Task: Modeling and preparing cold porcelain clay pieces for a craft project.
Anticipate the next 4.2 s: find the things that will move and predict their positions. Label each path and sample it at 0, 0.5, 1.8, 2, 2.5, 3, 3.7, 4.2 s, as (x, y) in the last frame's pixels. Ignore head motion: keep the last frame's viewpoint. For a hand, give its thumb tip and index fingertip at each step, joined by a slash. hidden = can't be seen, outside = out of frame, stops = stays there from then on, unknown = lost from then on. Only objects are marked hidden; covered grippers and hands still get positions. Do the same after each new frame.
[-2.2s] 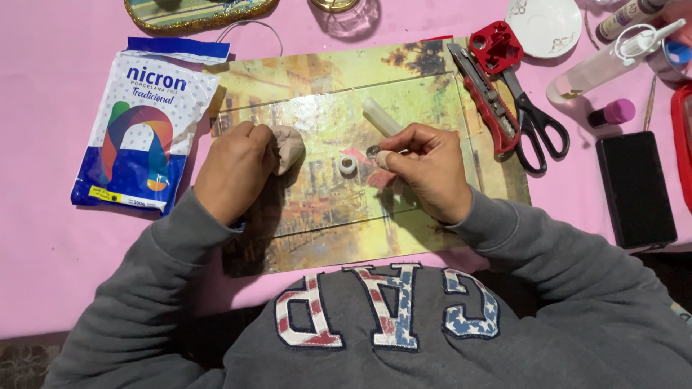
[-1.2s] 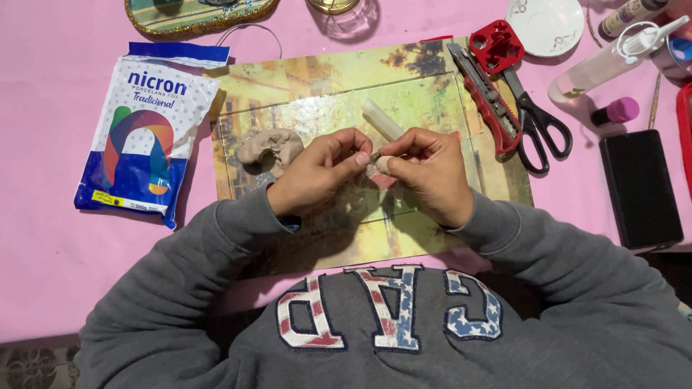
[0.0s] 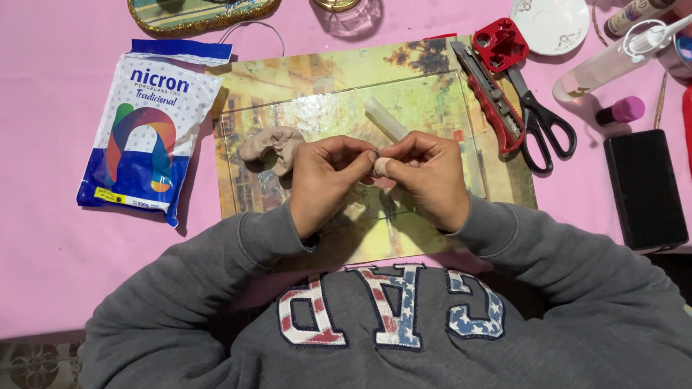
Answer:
left hand: (371, 155)/(375, 150) (373, 160)/(377, 142) (303, 147)/(312, 130) (367, 164)/(366, 145) (370, 155)/(375, 153) (361, 151)/(368, 146) (367, 159)/(369, 158) (359, 150)/(369, 145)

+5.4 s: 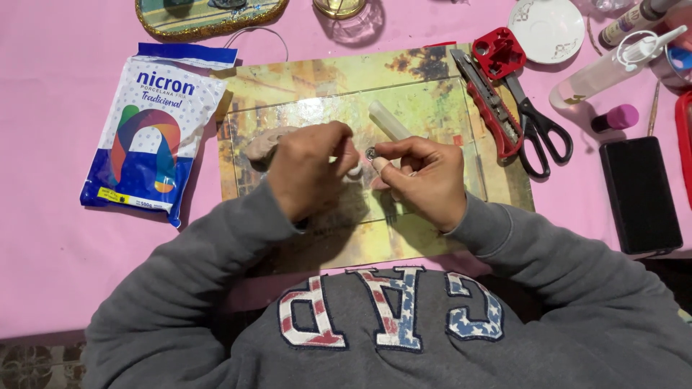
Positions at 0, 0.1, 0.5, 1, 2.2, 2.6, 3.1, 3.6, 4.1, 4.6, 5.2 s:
lump of beige clay: (265, 144) (271, 144) (289, 147) (289, 146) (273, 142) (273, 142) (273, 142) (293, 147) (291, 148) (275, 142) (275, 142)
left hand: (348, 139)/(347, 138) (325, 136)/(323, 138) (274, 138)/(267, 133) (281, 136)/(277, 125) (361, 158)/(364, 157) (363, 161)/(361, 162) (360, 159)/(354, 158) (288, 144)/(274, 145) (275, 141)/(272, 144) (357, 157)/(362, 149) (361, 156)/(368, 151)
right hand: (381, 162)/(378, 141) (381, 159)/(379, 138) (378, 167)/(377, 147) (378, 170)/(378, 151) (378, 170)/(377, 148) (376, 172)/(369, 150) (378, 173)/(370, 154) stops

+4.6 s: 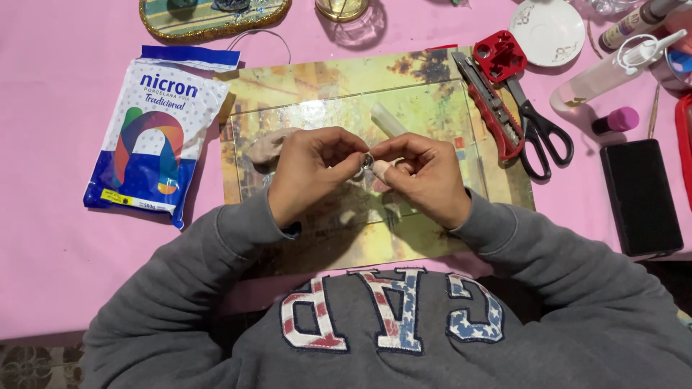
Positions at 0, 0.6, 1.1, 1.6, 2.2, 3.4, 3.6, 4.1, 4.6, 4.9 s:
left hand: (359, 159)/(364, 151) (363, 158)/(370, 153) (366, 169)/(373, 161) (365, 165)/(377, 156) (368, 165)/(374, 159) (373, 165)/(375, 161) (373, 172)/(376, 161) (378, 167)/(377, 167) (370, 166)/(369, 171) (301, 138)/(291, 145)
right hand: (380, 170)/(375, 149) (378, 171)/(376, 154) (382, 168)/(378, 152) (385, 172)/(381, 156) (382, 175)/(378, 159) (384, 170)/(382, 154) (387, 169)/(383, 154) (388, 168)/(386, 153) (390, 170)/(385, 154) (392, 163)/(389, 148)

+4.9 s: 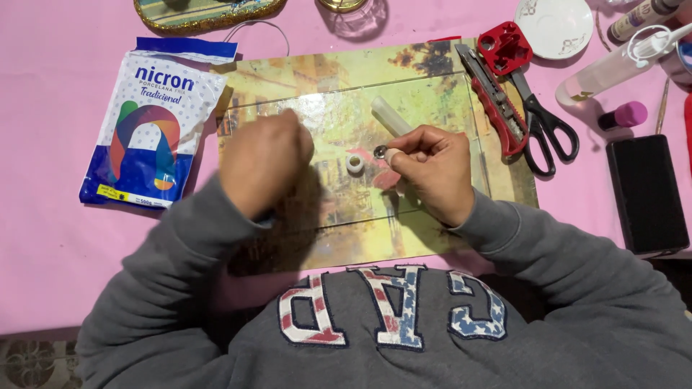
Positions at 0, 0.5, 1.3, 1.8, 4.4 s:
small round metal piece: (381, 152) (377, 155) (439, 21) (427, 31) (427, 31)
left hand: (300, 133)/(290, 140) (283, 132)/(268, 146) (280, 132)/(259, 145) (278, 134)/(255, 141) (339, 163)/(314, 113)
right hand: (392, 159)/(390, 143) (390, 160)/(389, 145) (453, 20)/(448, 15) (448, 4)/(442, 5) unknown

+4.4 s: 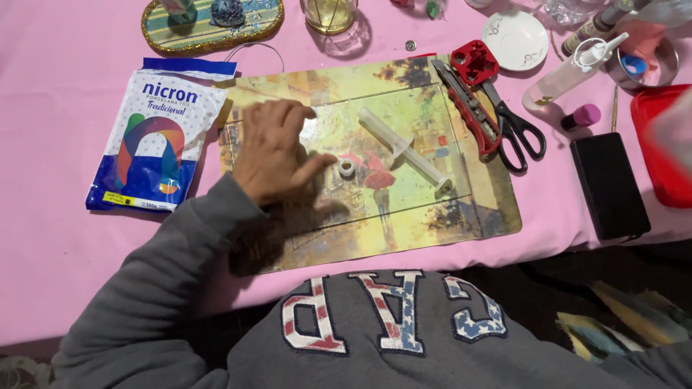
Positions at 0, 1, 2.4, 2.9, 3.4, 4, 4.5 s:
clear plastic tub of paint pots: hidden (380, 193) (374, 151) stops
thin wooden paintbrush: hidden (366, 200) (363, 174) (366, 138) (369, 150) (387, 119) (379, 132)
left hand: (338, 160)/(313, 117) (316, 256)/(308, 174) (367, 184)/(374, 154) (360, 150)/(364, 135) (342, 162)/(369, 139) (345, 127)/(352, 101) (339, 126)/(350, 94)

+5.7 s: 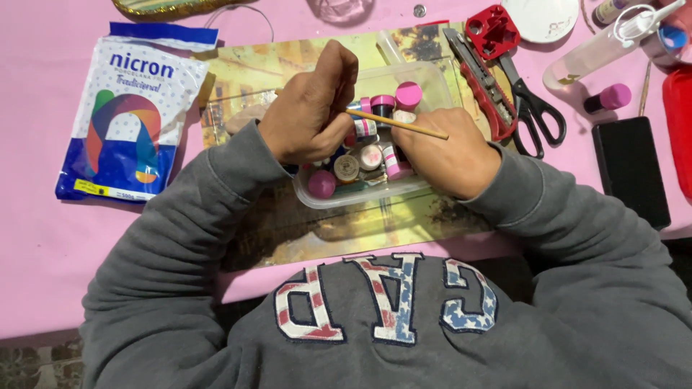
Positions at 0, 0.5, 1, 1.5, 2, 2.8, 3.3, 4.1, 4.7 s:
small round metal piece: hidden hidden hidden (408, 84) (373, 84) (370, 85) (364, 101) (366, 93) (427, 17)
thin wooden paintbrush: (384, 121) (383, 126) (384, 122) (372, 139) (367, 148) stops
left hand: (342, 113)/(352, 77) (343, 118)/(354, 82) (346, 117)/(358, 81) (369, 153)/(384, 109) (375, 92)/(378, 90) (361, 83)/(364, 89) (364, 81)/(365, 105) (369, 94)/(365, 78) (280, 78)/(271, 77)
right hand: (406, 141)/(417, 146) (400, 152)/(406, 151) (429, 156)/(419, 148) (416, 100)/(418, 82) (380, 96)/(374, 86) (376, 88)/(381, 60) (374, 104)/(379, 66) (380, 85)/(386, 57) (430, 23)/(431, 8)

